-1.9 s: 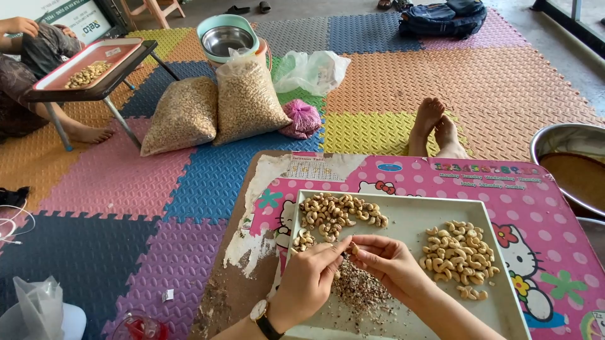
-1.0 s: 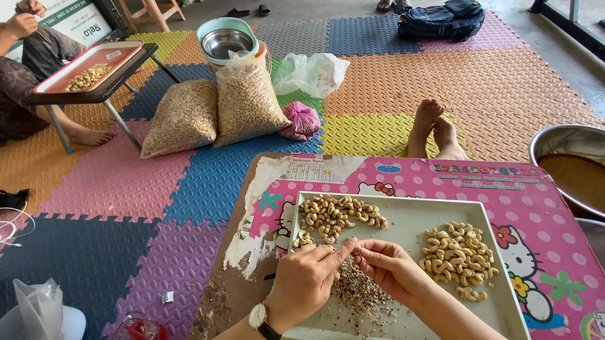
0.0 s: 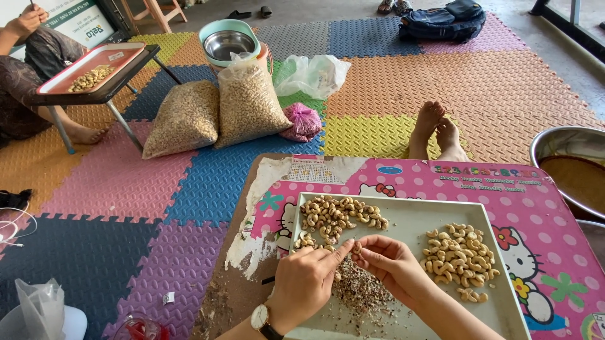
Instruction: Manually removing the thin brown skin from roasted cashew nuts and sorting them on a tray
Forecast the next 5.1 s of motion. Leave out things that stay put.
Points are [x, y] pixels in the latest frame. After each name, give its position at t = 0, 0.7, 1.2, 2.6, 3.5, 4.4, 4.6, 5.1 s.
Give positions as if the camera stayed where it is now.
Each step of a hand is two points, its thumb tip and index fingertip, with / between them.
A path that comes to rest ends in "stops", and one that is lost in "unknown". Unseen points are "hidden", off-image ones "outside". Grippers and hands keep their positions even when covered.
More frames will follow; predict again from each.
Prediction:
small black-handled peeling knife: [317, 263] [317, 264] [319, 264] [318, 264] [328, 258] [326, 263] [325, 262] [319, 262]
cashew nut: [356, 247] [357, 248] [356, 246] [353, 250] [345, 255] [358, 247] [359, 248] [354, 250]
left hand: [334, 262]/[350, 239] [334, 264]/[351, 246] [335, 264]/[352, 244] [342, 261]/[349, 237] [348, 259]/[342, 255] [340, 259]/[355, 238] [339, 260]/[355, 237] [333, 262]/[352, 239]
right hand: [364, 253]/[356, 243] [364, 253]/[358, 244] [362, 255]/[355, 237] [361, 253]/[352, 245] [355, 262]/[348, 252] [367, 250]/[360, 239] [368, 248]/[360, 239] [361, 255]/[352, 242]

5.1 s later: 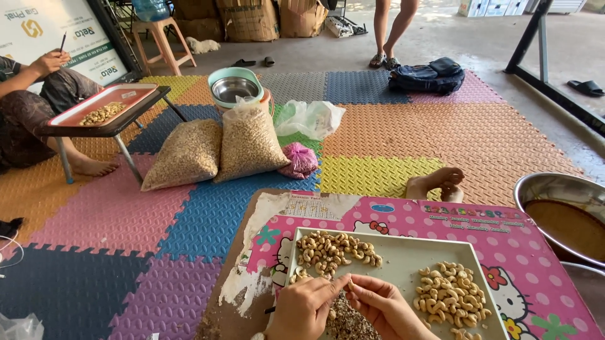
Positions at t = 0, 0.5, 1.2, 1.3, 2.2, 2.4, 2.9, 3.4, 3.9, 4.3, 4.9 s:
left hand: [329, 296]/[347, 272] [327, 293]/[349, 275] [332, 292]/[349, 273] [332, 293]/[349, 273] [329, 293]/[348, 274] [327, 289]/[343, 267] [337, 286]/[344, 268] [339, 295]/[351, 273] stops
right hand: [356, 290]/[347, 277] [354, 291]/[352, 282] [353, 292]/[354, 285] [353, 291]/[353, 284] [355, 290]/[354, 284] [351, 297]/[351, 290] [357, 290]/[350, 281] [354, 296]/[347, 283] stops

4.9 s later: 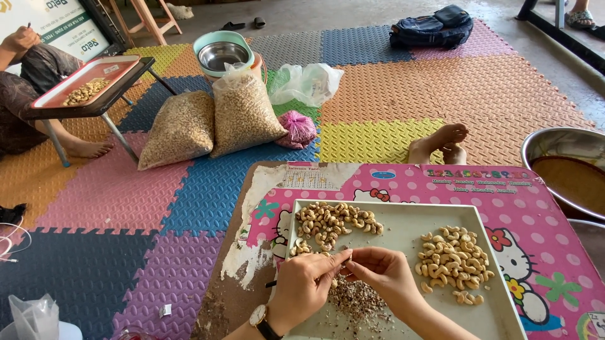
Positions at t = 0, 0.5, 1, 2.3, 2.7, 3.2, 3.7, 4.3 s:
cashew nut: [344, 264] [347, 258] [353, 253] [348, 264] [427, 237] hidden hidden hidden
left hand: [338, 267]/[350, 249] [334, 264]/[349, 244] [331, 261]/[340, 241] [345, 268]/[344, 259] [333, 260]/[336, 254] [331, 261]/[336, 251] [332, 256]/[332, 237] [333, 264]/[343, 240]
right hand: [349, 266]/[344, 255] [349, 264]/[343, 252] [361, 251]/[347, 241] [344, 272]/[345, 249] [426, 253]/[422, 236] [376, 264]/[374, 262] [342, 233]/[345, 229] [357, 260]/[348, 242]

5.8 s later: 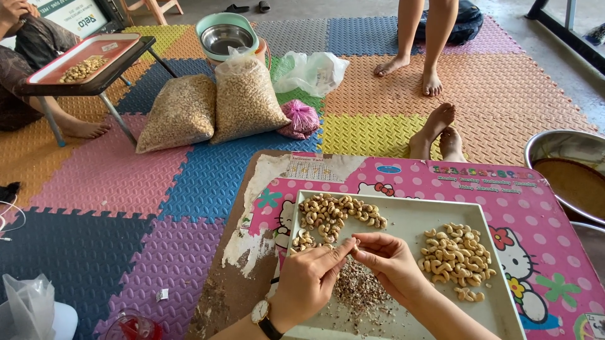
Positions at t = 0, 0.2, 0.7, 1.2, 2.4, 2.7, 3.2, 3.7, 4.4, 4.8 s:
left hand: [342, 261]/[353, 237] [341, 261]/[353, 236] [336, 262]/[354, 238] [339, 258]/[353, 238] [334, 259]/[352, 239] [337, 259]/[352, 238] [330, 256]/[348, 238] [332, 259]/[353, 236] [332, 256]/[352, 237] [340, 257]/[354, 236]

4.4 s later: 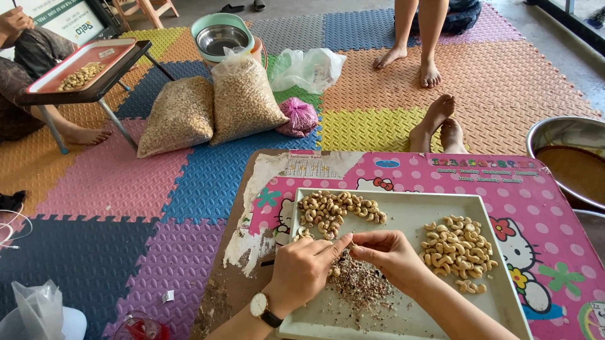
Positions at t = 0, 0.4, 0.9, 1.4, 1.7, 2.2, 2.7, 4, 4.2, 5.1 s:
left hand: [330, 252]/[349, 233] [337, 253]/[351, 232] [338, 256]/[351, 232] [332, 255]/[353, 235] [333, 254]/[351, 235] [334, 253]/[347, 229] [337, 257]/[352, 232] [341, 252]/[354, 235] [341, 255]/[354, 236] [338, 261]/[357, 244]

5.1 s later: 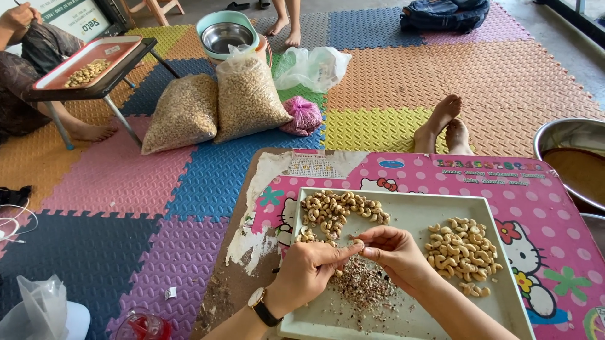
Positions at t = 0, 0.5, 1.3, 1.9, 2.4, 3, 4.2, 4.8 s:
left hand: [341, 260]/[360, 244] [332, 254]/[358, 237] [344, 255]/[356, 233] [347, 259]/[356, 234] [339, 256]/[355, 232] [337, 253]/[353, 232] [338, 255]/[349, 237] [335, 256]/[345, 238]
right hand: [365, 252]/[362, 238] [364, 248]/[362, 232] [367, 247]/[362, 237] [367, 247]/[363, 239] [364, 248]/[358, 236] [362, 248]/[356, 237] [352, 259]/[353, 263] [514, 118]/[535, 83]

